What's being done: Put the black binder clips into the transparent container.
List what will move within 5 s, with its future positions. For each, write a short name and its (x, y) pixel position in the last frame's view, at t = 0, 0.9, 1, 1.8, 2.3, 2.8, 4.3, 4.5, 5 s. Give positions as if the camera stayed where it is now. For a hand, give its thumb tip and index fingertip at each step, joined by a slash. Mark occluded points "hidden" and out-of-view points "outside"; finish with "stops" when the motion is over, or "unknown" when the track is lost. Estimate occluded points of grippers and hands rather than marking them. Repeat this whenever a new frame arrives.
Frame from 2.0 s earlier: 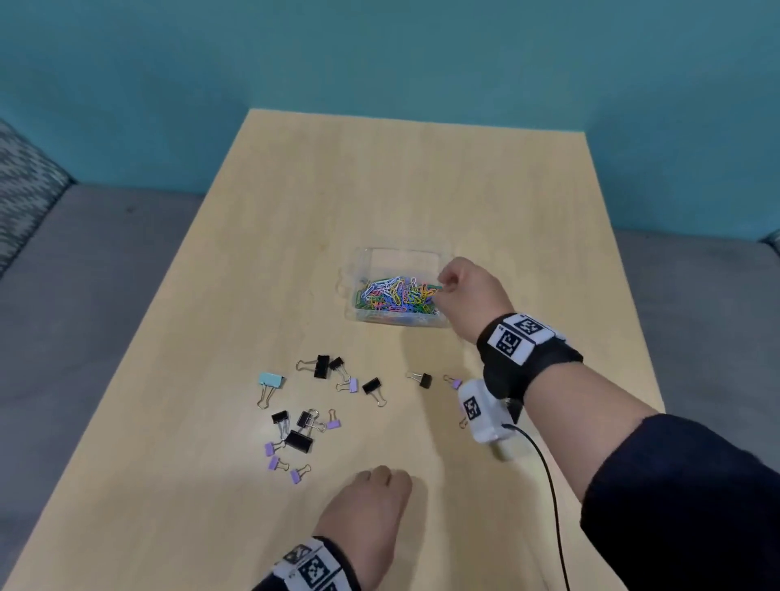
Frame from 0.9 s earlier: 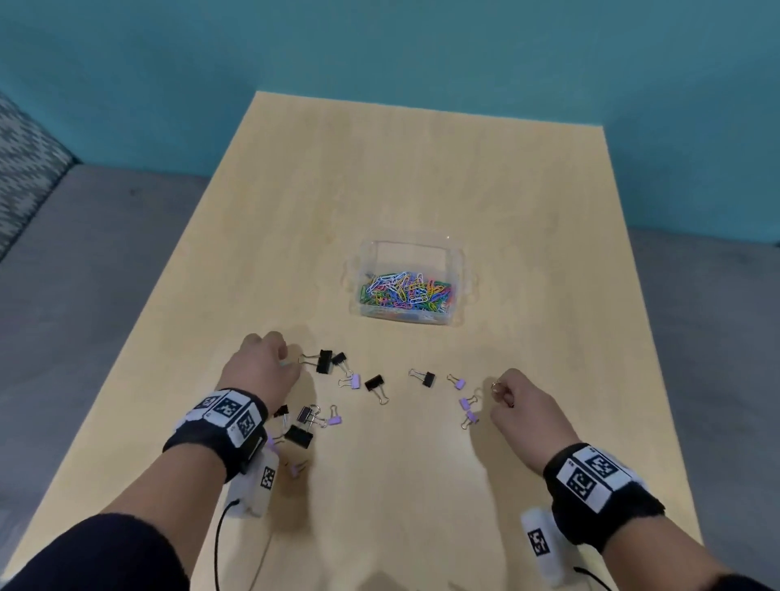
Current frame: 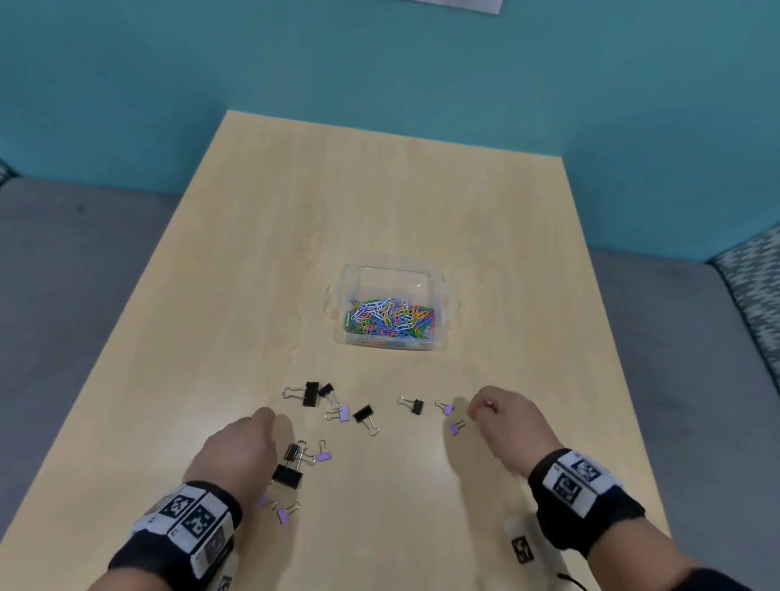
small black binder clip: (417, 407) (417, 407) (417, 407) (417, 407) (417, 407) (417, 407) (405, 403) (410, 381) hidden
purple binder clip: (444, 375) (418, 277) stops
left hand: (261, 433)/(260, 442) (364, 259)/(365, 261) (333, 285)/(337, 287) (331, 401)/(315, 393) (299, 371)/(306, 372) (342, 376)/(330, 373) (293, 351)/(289, 348) (268, 407)/(264, 405) (307, 479)/(293, 459)
right hand: (487, 414)/(474, 421) (438, 278)/(430, 270) (454, 311)/(447, 304) (470, 428)/(458, 416) (456, 400)/(455, 396) (453, 404)/(455, 399) (415, 406)/(406, 394) (413, 396)/(414, 397) (361, 421)/(379, 401)

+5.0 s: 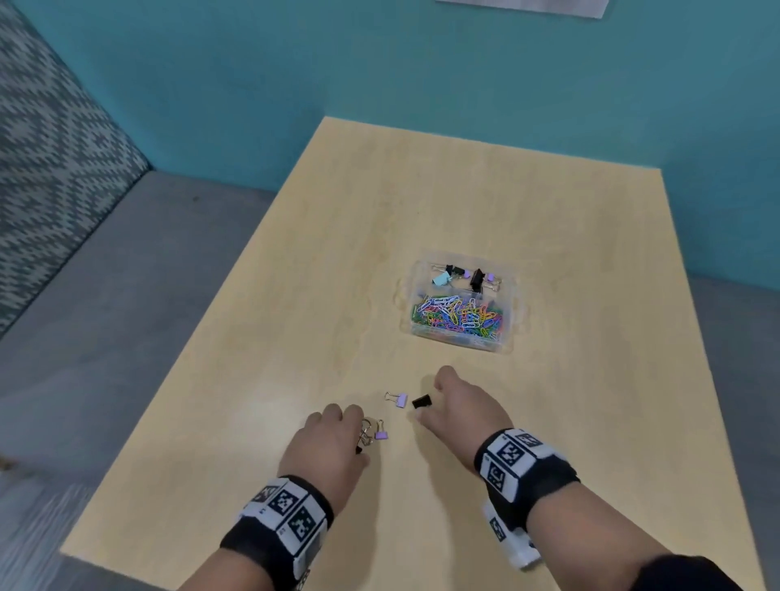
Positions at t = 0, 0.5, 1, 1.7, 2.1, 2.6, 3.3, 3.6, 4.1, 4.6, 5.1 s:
medium black binder clip: (422, 401) (416, 396) (487, 340) hidden hidden hidden hidden hidden hidden hidden hidden
small black binder clip: (364, 430) (364, 430) (364, 430) (364, 430) (364, 430) (364, 430) (364, 430) (364, 430) (364, 430) (370, 426) (456, 262)
large black binder clip: (358, 450) (372, 391) (384, 337) (453, 274) (453, 274) (453, 274) (453, 274) (453, 274) (453, 274) (453, 274) hidden
purple binder clip: hidden hidden hidden hidden hidden hidden hidden hidden (318, 471) (333, 464) hidden
purple binder clip: hidden hidden hidden hidden hidden hidden hidden hidden (305, 482) (324, 473) hidden
left hand: (365, 451)/(355, 430) (342, 430)/(340, 432) (389, 316)/(392, 326) (341, 323)/(343, 327) (328, 442)/(311, 436) (307, 452)/(323, 448) (326, 468)/(321, 466) (306, 469)/(312, 472) (308, 475)/(322, 462) (346, 453)/(334, 456) (384, 469)/(348, 450)
right hand: (420, 407)/(439, 391) (416, 395)/(422, 383) (484, 313)/(475, 322) (455, 297)/(447, 287) (411, 411)/(390, 396) (422, 422)/(409, 420) (384, 436)/(384, 426) (403, 428)/(395, 420) (375, 414)/(372, 412) (373, 426)/(381, 412) (463, 272)/(466, 262)

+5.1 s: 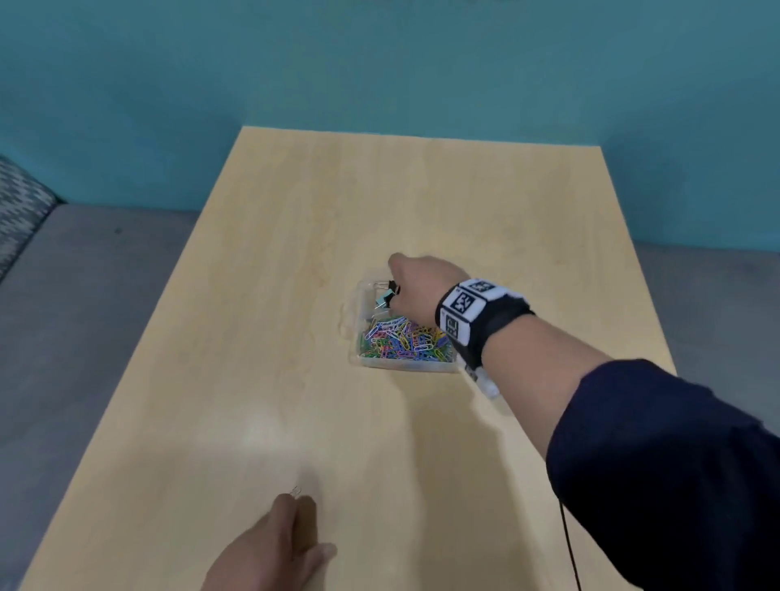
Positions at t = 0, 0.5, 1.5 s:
left hand: (341, 538)/(299, 522) (318, 558)/(323, 552) (392, 276)/(392, 279)
right hand: (404, 295)/(406, 284) (415, 353)/(409, 352) (389, 509)/(364, 490)

